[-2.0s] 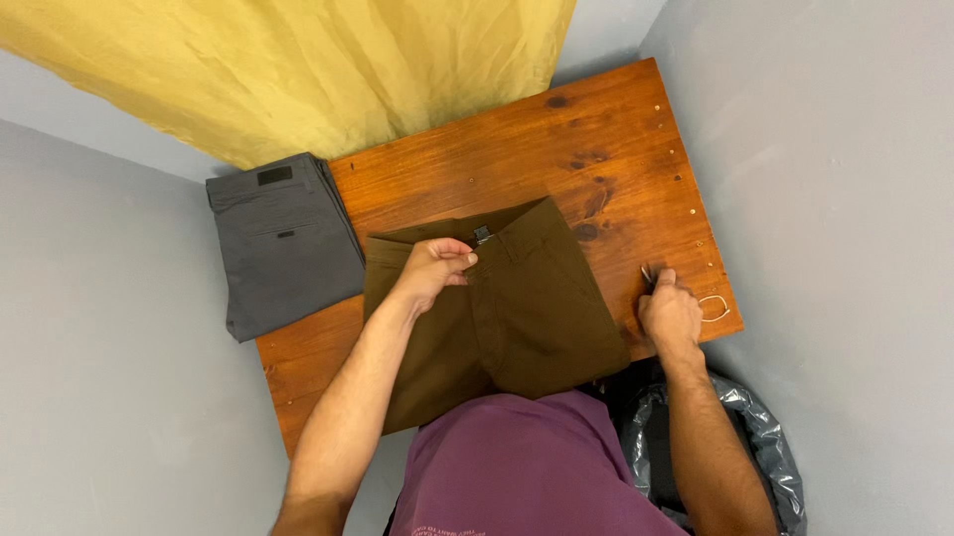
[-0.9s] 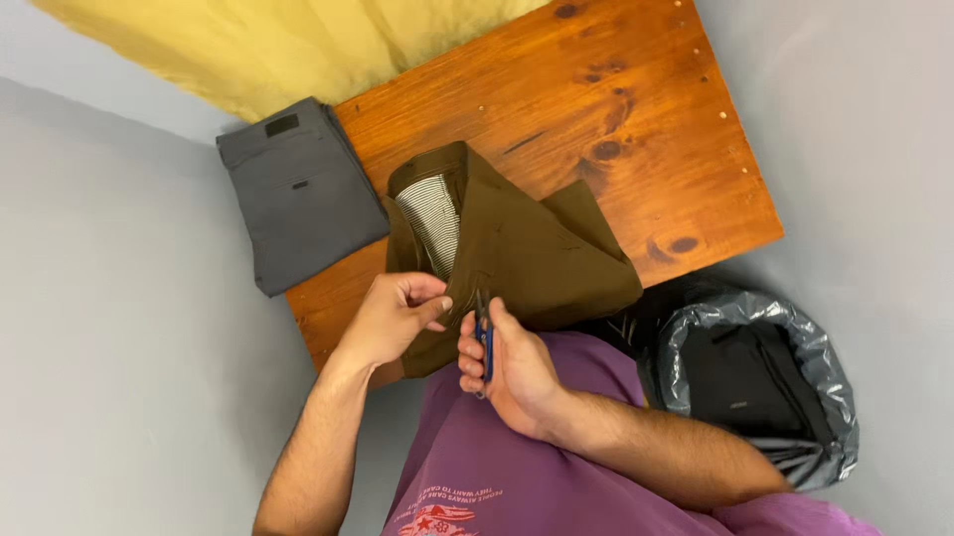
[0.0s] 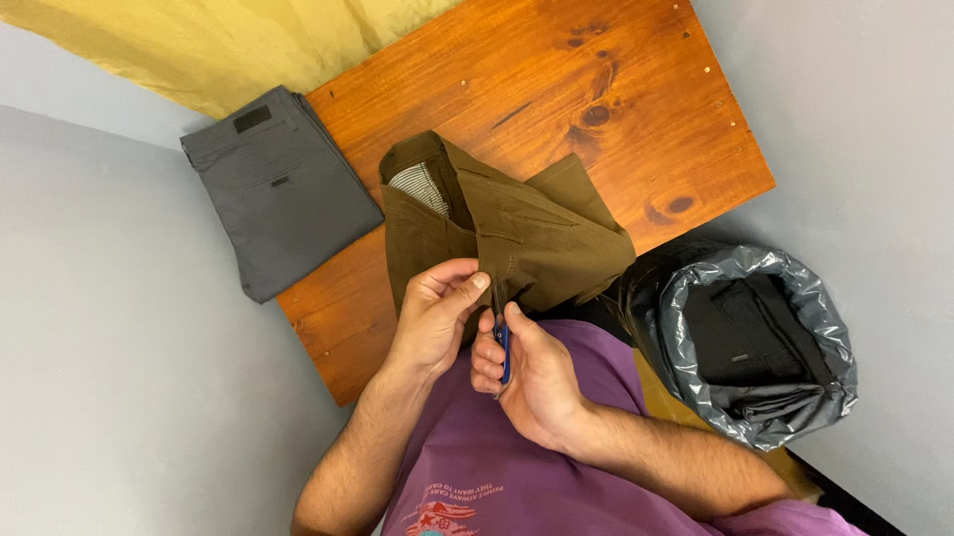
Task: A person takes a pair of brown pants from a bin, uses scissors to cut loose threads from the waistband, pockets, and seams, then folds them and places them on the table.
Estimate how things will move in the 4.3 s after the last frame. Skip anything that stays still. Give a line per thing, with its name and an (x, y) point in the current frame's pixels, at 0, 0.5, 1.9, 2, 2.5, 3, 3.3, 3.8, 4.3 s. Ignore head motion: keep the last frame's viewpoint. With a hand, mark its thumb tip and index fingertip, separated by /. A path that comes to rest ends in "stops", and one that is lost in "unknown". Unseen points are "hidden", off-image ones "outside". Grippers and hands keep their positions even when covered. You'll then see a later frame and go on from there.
blue thread snips: (502, 337) (507, 335) (536, 262) (536, 265) (541, 261) (537, 259) (533, 259) (535, 257) (539, 268)
left hand: (485, 287)/(484, 272) (496, 286)/(494, 282) (481, 254)/(478, 241) (478, 255)/(477, 241) (498, 264)/(498, 248) (488, 254)/(492, 245) stops
right hand: (512, 308)/(484, 332) (513, 303)/(492, 328) (493, 269)/(493, 246) (495, 272)/(489, 253) (520, 269)/(515, 258) (527, 275)/(524, 253) (521, 266)/(529, 254) (522, 266)/(535, 257) (517, 277)/(526, 265)

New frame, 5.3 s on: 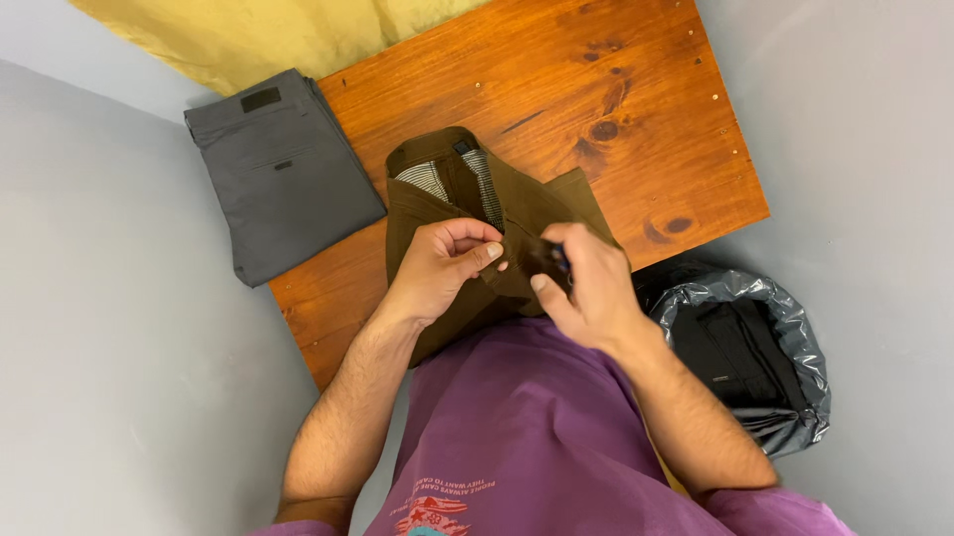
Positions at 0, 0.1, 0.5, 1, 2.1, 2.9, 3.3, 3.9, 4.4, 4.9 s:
blue thread snips: (558, 259) (547, 269) (537, 276) (537, 278) (536, 278) (537, 275) (537, 278) (540, 274) (538, 285) (557, 276)
right hand: (535, 279)/(545, 247) (536, 279)/(538, 260) (530, 284)/(530, 283) (528, 285)/(532, 286) (525, 281)/(530, 284) (524, 283)/(534, 275) (523, 280)/(529, 276) (528, 276)/(526, 277) (514, 277)/(511, 272) (518, 287)/(534, 256)

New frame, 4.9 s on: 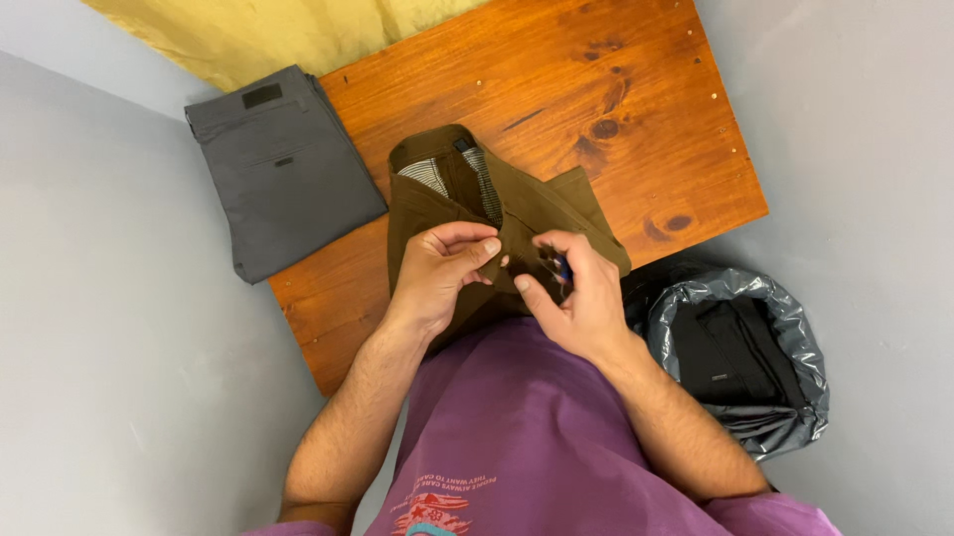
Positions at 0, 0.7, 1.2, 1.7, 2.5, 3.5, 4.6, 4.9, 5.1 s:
brown pants: (505, 241) (504, 241) (506, 240) (499, 257) (492, 237) (481, 223) (514, 217) (499, 220) (502, 218)
blue thread snips: (560, 270) (530, 272) (530, 270) (565, 239) (558, 173) (564, 157) (600, 90) (613, 143) (598, 175)
left hand: (500, 251)/(497, 238) (497, 253)/(498, 240) (498, 254)/(497, 239) (495, 282)/(518, 265) (487, 202)/(490, 184) (458, 212)/(465, 188) (565, 158)/(562, 149) (497, 147)/(502, 178) (507, 151)/(512, 184)
right hand: (521, 281)/(537, 250) (515, 284)/(527, 270) (513, 282)/(525, 271) (527, 255)/(514, 212) (503, 209)/(500, 188) (552, 208)/(554, 196) (542, 117)/(551, 128) (552, 164)/(548, 154) (535, 165)/(531, 162)

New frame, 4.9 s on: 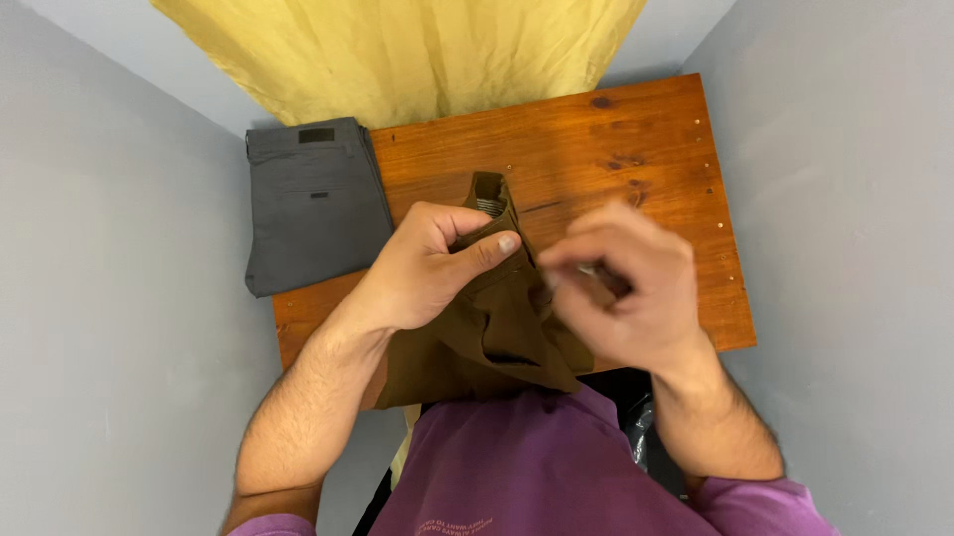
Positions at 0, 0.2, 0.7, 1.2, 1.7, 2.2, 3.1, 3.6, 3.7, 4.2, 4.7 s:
brown pants: (492, 308) (494, 308) (497, 311) (496, 304) (498, 312) (505, 309) (505, 305) (518, 320) (523, 332) (504, 350) (471, 406)
blue thread snips: (601, 274) (583, 297) (567, 325) (636, 309) (553, 323) (622, 298) (603, 335) (660, 330) (653, 317) (594, 312) (542, 364)
left hand: (505, 246)/(504, 272) (512, 252)/(510, 281) (527, 269)/(514, 304) (510, 262)/(498, 300) (523, 267)/(506, 305) (525, 268)/(510, 307) (550, 302)/(519, 337) (526, 292)/(530, 315) (535, 311)/(550, 314) (488, 335)/(517, 309) (459, 451)/(407, 478)
right hand: (546, 276)/(543, 270) (532, 274)/(527, 272) (522, 292)/(539, 307) (573, 304)/(589, 302) (527, 292)/(534, 302) (588, 336)/(592, 280) (568, 321)/(570, 337) (595, 324)/(637, 342) (586, 310)/(639, 338) (516, 334)/(594, 333) (484, 436)/(555, 384)

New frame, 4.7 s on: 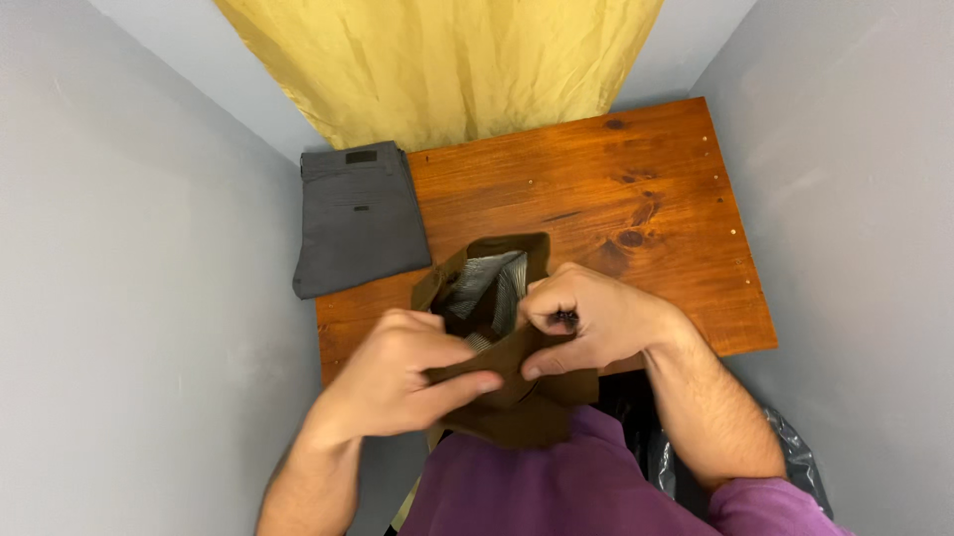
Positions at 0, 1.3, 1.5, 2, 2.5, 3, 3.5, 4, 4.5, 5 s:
brown pants: (504, 350) (511, 410) (532, 374) (561, 306) (535, 313) (581, 372) (627, 358) (615, 350) (553, 330) (558, 330)
blue thread snips: (565, 319) (626, 306) (647, 282) (639, 231) (736, 265) (691, 309) (718, 268) (730, 309) (674, 295) (594, 289)
left hand: (495, 379)/(450, 406) (522, 349)/(529, 283) (549, 328)/(537, 334) (572, 260)/(556, 268) (451, 244)/(447, 250) (583, 354)/(587, 343) (628, 344)/(619, 313) (576, 349)/(576, 336) (459, 281)/(452, 286) (542, 312)/(554, 299)
right hand: (515, 384)/(578, 336) (540, 344)/(631, 344) (569, 321)/(656, 321) (573, 253)/(645, 253) (646, 313)/(748, 289) (589, 345)/(687, 345) (621, 306)/(713, 303) (673, 363)/(746, 324) (639, 344)/(688, 314) (566, 317)/(609, 308)

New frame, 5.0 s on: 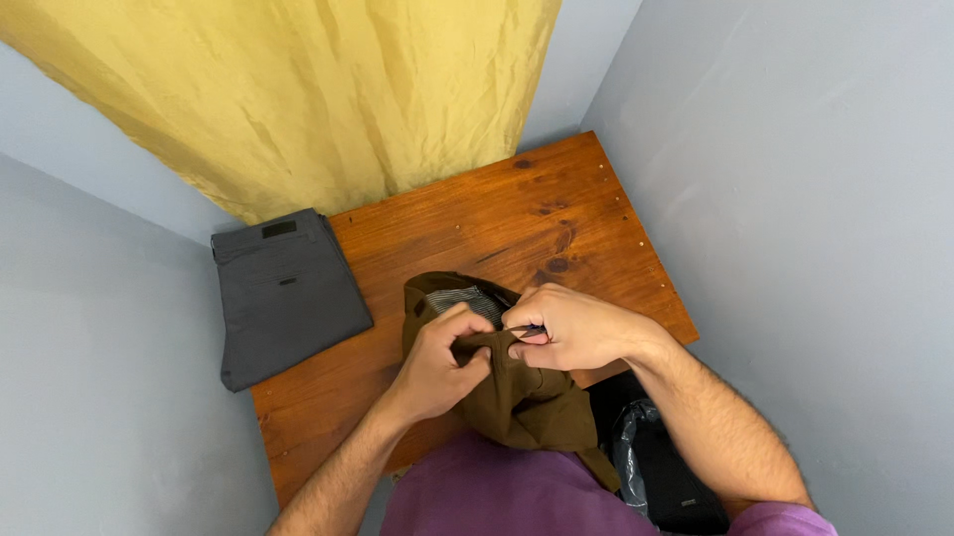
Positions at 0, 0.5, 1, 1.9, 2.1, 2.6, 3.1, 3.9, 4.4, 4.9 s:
brown pants: (507, 375) (498, 375) (494, 389) (501, 385) (502, 383) (501, 385) (503, 383) (499, 380) (496, 392) (494, 411)
blue thread snips: (532, 331) (537, 305) (530, 318) (564, 366) (572, 374) (555, 374) (555, 369) (553, 371) (573, 360) (580, 370)
left hand: (489, 359)/(497, 344) (446, 368)/(457, 356) (485, 379)/(483, 368) (516, 375)/(518, 375) (516, 373)/(517, 394) (517, 373)/(512, 404) (520, 373)/(513, 407) (517, 367)/(508, 407) (493, 357)/(492, 355) (519, 396)/(518, 401)
right hand: (512, 362)/(549, 347) (524, 338)/(557, 320) (503, 351)/(539, 341) (549, 382)/(544, 366) (560, 384)/(558, 380) (549, 386)/(562, 384) (549, 381)/(564, 385) (550, 383)/(560, 382) (542, 369)/(544, 370) (547, 376)/(550, 387)

